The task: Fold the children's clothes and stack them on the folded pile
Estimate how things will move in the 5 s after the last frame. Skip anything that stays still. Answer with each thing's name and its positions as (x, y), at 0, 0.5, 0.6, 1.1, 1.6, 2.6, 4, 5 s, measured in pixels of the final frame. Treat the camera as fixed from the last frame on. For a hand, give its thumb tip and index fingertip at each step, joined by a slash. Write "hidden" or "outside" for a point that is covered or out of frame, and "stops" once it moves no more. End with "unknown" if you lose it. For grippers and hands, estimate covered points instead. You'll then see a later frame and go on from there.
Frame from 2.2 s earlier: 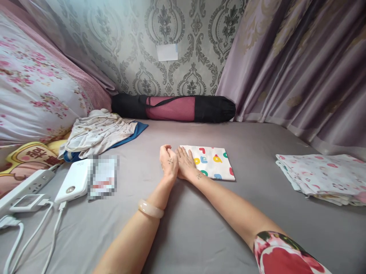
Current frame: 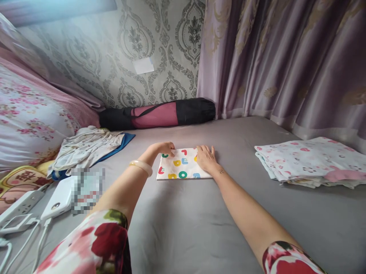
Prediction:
white garment with colorful letters: (184, 164) (184, 163) (184, 163) (181, 158) (186, 133) (185, 158) stops
left hand: (173, 157)/(174, 151) (172, 156)/(172, 152) (171, 155)/(172, 151) (173, 145)/(172, 141) (167, 131)/(171, 126) (167, 172)/(174, 170) (184, 152)/(179, 148) (171, 152)/(169, 147)
right hand: (200, 154)/(196, 149) (199, 153)/(195, 148) (199, 155)/(195, 145) (205, 151)/(197, 141) (209, 134)/(202, 131) (196, 160)/(203, 165) (192, 153)/(195, 145) (194, 149)/(198, 143)

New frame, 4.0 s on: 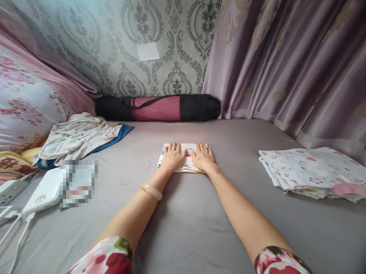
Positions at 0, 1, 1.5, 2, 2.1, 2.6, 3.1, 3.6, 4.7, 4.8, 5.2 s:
left hand: (186, 150)/(180, 145) (172, 149)/(170, 144) (174, 151)/(171, 146) (175, 150)/(173, 145) (175, 151)/(172, 146) (161, 141)/(165, 147) (154, 144)/(158, 146) stops

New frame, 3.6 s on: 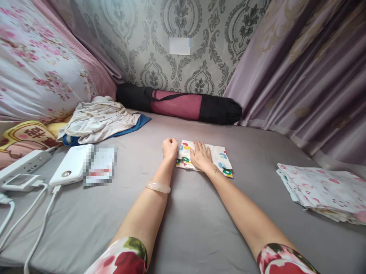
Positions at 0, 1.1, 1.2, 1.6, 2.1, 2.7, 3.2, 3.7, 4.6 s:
left hand: (173, 139)/(177, 143) (172, 139)/(175, 141) (172, 139)/(175, 141) (174, 139)/(177, 142) (187, 143)/(188, 142) (195, 154)/(194, 149) (194, 153)/(194, 150) (181, 147)/(178, 148) (182, 152)/(182, 153)
right hand: (191, 149)/(195, 143) (176, 149)/(179, 143) (176, 150)/(178, 144) (189, 148)/(190, 141) (197, 146)/(197, 141) (204, 153)/(204, 146) (213, 151)/(217, 145) (224, 152)/(222, 148) (224, 158)/(223, 163)

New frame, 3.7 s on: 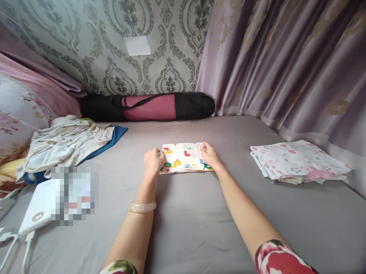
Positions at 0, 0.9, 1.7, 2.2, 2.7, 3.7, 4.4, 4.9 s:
white garment with colorful letters: (184, 157) (187, 158) (261, 171) outside outside (345, 165) (354, 167) (312, 161)
left hand: (162, 152)/(160, 153) (165, 157)/(164, 158) (192, 144)/(186, 145) (268, 149)/(262, 149) (290, 154)/(286, 155) (285, 165)/(280, 164) (234, 170)/(226, 166) (187, 158)/(185, 161)
right hand: (203, 147)/(202, 144) (205, 153)/(205, 157) (225, 151)/(223, 152) (318, 148)/(314, 149) (345, 145)/(342, 146) (340, 159)/(331, 156) (287, 153)/(292, 149) (285, 150)/(288, 145)

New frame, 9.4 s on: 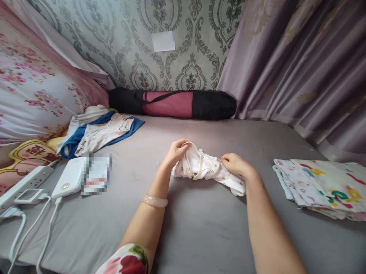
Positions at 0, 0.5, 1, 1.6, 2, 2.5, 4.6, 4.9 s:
white printed baby shirt: (204, 165) (200, 163) (206, 158) (225, 153) (232, 152) (228, 158) (194, 117) (198, 130)
left hand: (193, 144)/(192, 145) (192, 143)/(192, 145) (198, 143)/(195, 142) (226, 181)/(225, 176) (218, 152)/(213, 144) (201, 134)/(198, 139) (167, 95)/(166, 98) (168, 92)/(168, 95)
right hand: (222, 160)/(219, 162) (207, 155)/(206, 150) (219, 146)/(217, 144) (250, 131)/(247, 130) (258, 130)/(252, 129) (266, 133)/(263, 132) (238, 95)/(232, 98) (236, 96)/(230, 97)

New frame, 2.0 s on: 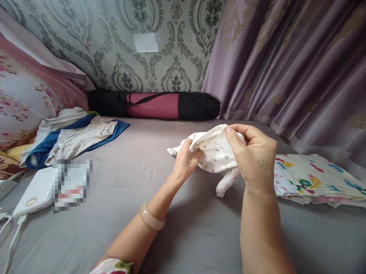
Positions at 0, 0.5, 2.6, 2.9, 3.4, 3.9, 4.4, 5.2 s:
white printed baby shirt: (213, 151) (209, 157) (176, 119) (181, 130) (178, 132) (181, 183) (182, 180) (178, 160)
left hand: (201, 152)/(197, 143) (182, 135)/(181, 140) (147, 97)/(147, 99) (148, 93)/(148, 97) (136, 97)/(139, 100) (156, 138)/(153, 142) (166, 144)/(166, 146) (164, 132)/(165, 134)
right hand: (231, 129)/(228, 128) (241, 131)/(240, 130) (214, 97)/(211, 99) (214, 97)/(209, 99) (227, 100)/(220, 106) (201, 140)/(207, 147) (199, 149)/(200, 151) (194, 134)/(195, 136)

